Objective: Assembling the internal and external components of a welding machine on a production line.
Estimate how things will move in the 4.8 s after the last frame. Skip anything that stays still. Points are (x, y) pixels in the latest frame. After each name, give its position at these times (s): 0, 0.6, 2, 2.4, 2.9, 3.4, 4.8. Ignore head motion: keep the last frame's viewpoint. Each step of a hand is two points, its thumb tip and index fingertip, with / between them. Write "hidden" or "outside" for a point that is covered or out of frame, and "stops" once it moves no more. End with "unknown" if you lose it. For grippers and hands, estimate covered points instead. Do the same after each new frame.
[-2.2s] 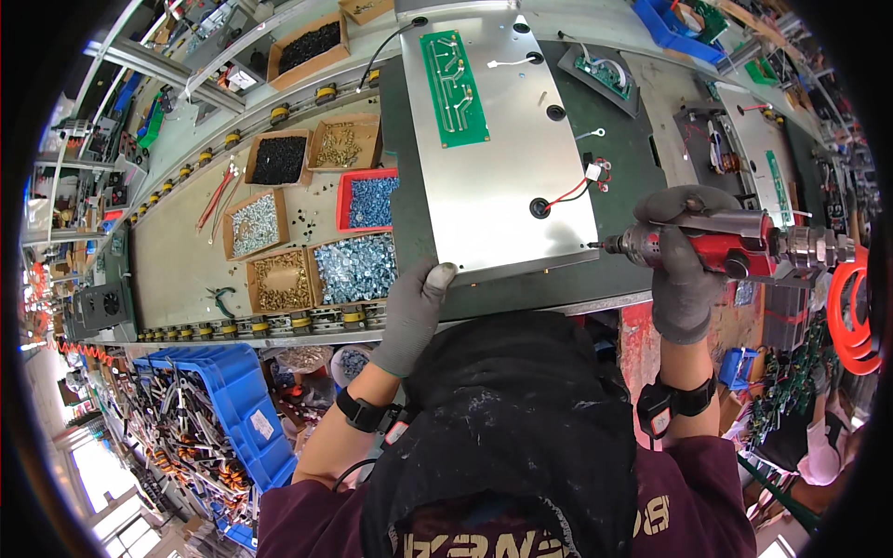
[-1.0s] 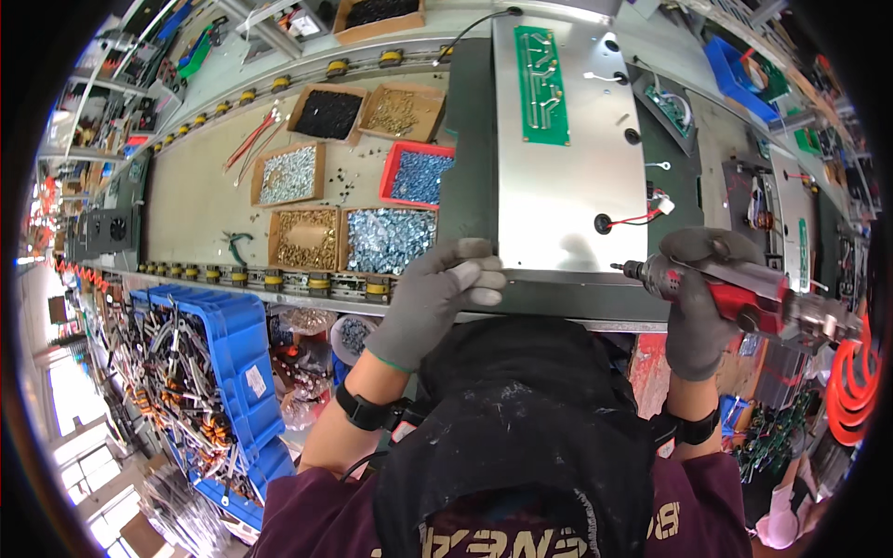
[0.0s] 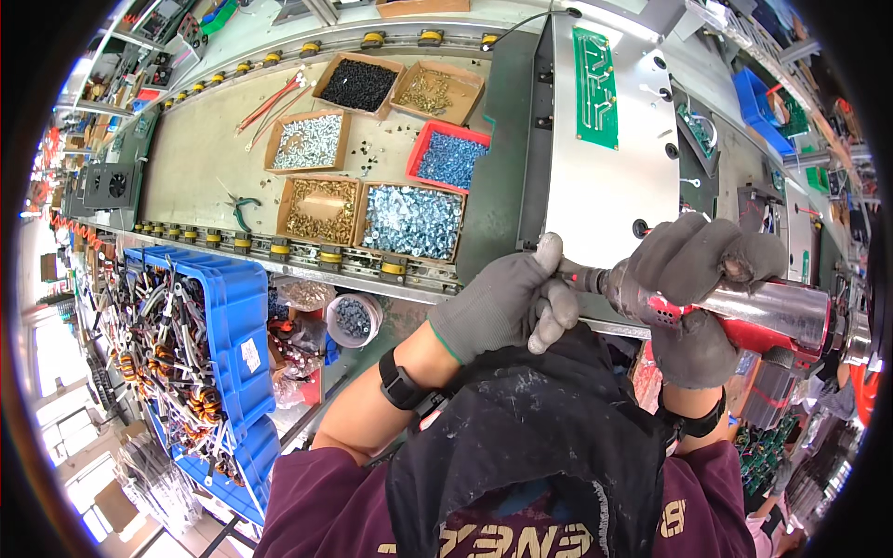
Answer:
red and silver pneumatic screwdriver: (733, 310) (691, 262) (724, 303) (716, 238) (702, 188) (746, 253) hidden
gray control panel with orange knobs: (698, 133) (698, 133) (698, 133) (698, 133) (698, 133) hidden (735, 188)
left hand: (549, 233)/(566, 317) (557, 272)/(533, 257) (361, 170)/(360, 170) (361, 174)/(358, 175) (352, 169)/(350, 157) (365, 178)/(362, 179) (399, 145)/(416, 129)
right hand: (678, 306)/(707, 257) (614, 261)/(643, 217) (712, 297)/(713, 297) (701, 229)/(709, 229) (700, 178)/(700, 161) (757, 230)/(749, 218) (736, 200)/(738, 194)

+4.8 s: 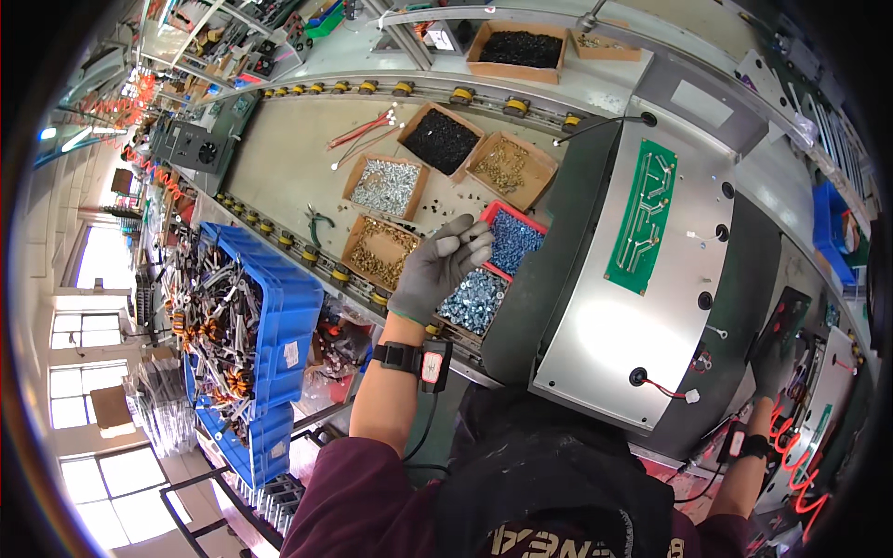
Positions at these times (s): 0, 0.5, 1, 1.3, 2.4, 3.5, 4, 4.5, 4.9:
red and silver pneumatic screwdriver: hidden hidden (717, 446) (717, 431) (550, 511) (524, 523) (533, 523) (555, 518) (574, 505)
gray control panel with orange knobs: (781, 324) (745, 355) (610, 411) (611, 384) (623, 363) (623, 363) (623, 363) (621, 377) (616, 377)
left hand: (450, 237)/(471, 221) (636, 431)/(657, 390) (550, 401)/(575, 364) (556, 386)/(565, 350) (529, 409)/(539, 409) (546, 424)/(558, 427) (534, 432)/(533, 425) (550, 364)/(548, 349) (544, 364)/(549, 334)
right hand: (778, 336)/(784, 328) (737, 426)/(751, 364) (724, 441)/(735, 433) (704, 444)/(717, 423) (536, 509)/(566, 470) (517, 514)/(529, 470) (530, 519)/(542, 476) (563, 509)/(583, 475) (559, 499)/(607, 460)

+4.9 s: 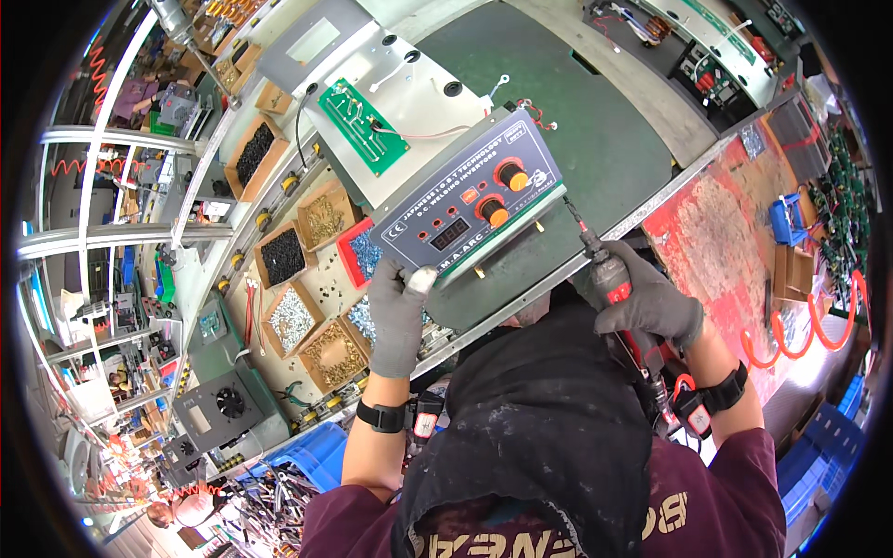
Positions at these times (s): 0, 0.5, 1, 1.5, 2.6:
red and silver pneumatic screwdriver: (625, 312) (615, 288) (601, 319) (511, 395) (507, 351)
gray control panel with orange knobs: (472, 202) (480, 220) (480, 212) stops
left hand: (429, 267)/(418, 252) (439, 275)/(421, 253) (420, 304)/(424, 284) (409, 321)/(437, 321) (427, 274)/(440, 281)
right hand: (598, 325)/(595, 254) (594, 297)/(588, 228) (580, 351)/(579, 267) (499, 429)/(483, 349) (485, 372)/(488, 297)

